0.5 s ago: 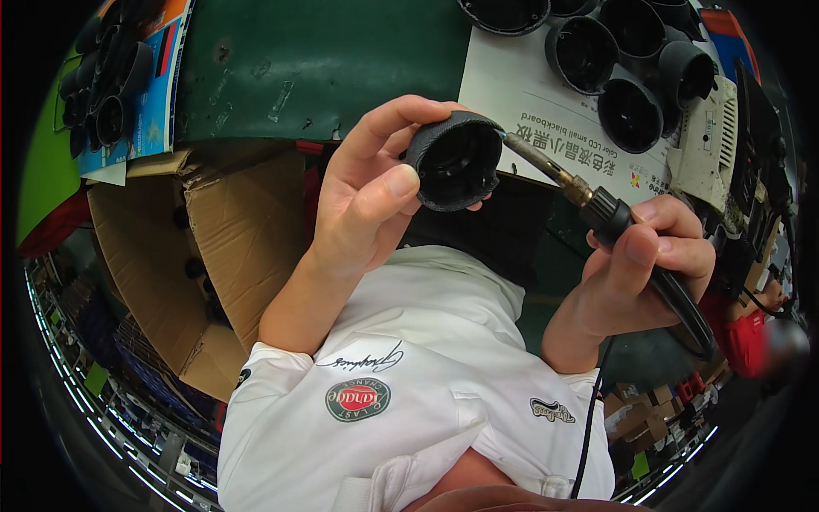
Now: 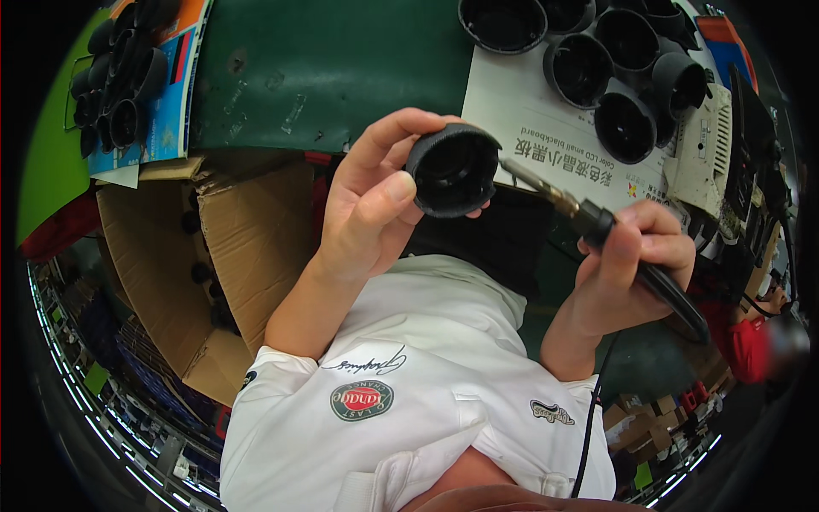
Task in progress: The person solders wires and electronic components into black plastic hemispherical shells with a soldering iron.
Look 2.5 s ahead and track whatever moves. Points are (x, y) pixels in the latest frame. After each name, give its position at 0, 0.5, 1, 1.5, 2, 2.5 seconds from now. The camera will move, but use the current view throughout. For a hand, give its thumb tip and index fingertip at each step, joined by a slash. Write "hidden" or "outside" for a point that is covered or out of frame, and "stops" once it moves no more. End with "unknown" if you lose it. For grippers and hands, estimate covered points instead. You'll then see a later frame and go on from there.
soldering iron: (594, 223) (628, 221) (616, 239) (621, 238) (620, 221) (640, 238)
black hemispherical shell: (453, 170) outside hidden hidden hidden hidden
black hemispherical shell: hidden outside outside outside (400, 117) (434, 158)
left hand: (405, 177)/(436, 105) outside unknown
right hand: (619, 238)/(648, 248) (646, 243)/(656, 235) (630, 251)/(644, 249) (636, 250)/(646, 245) (645, 232)/(648, 222) (666, 260)/(667, 248)

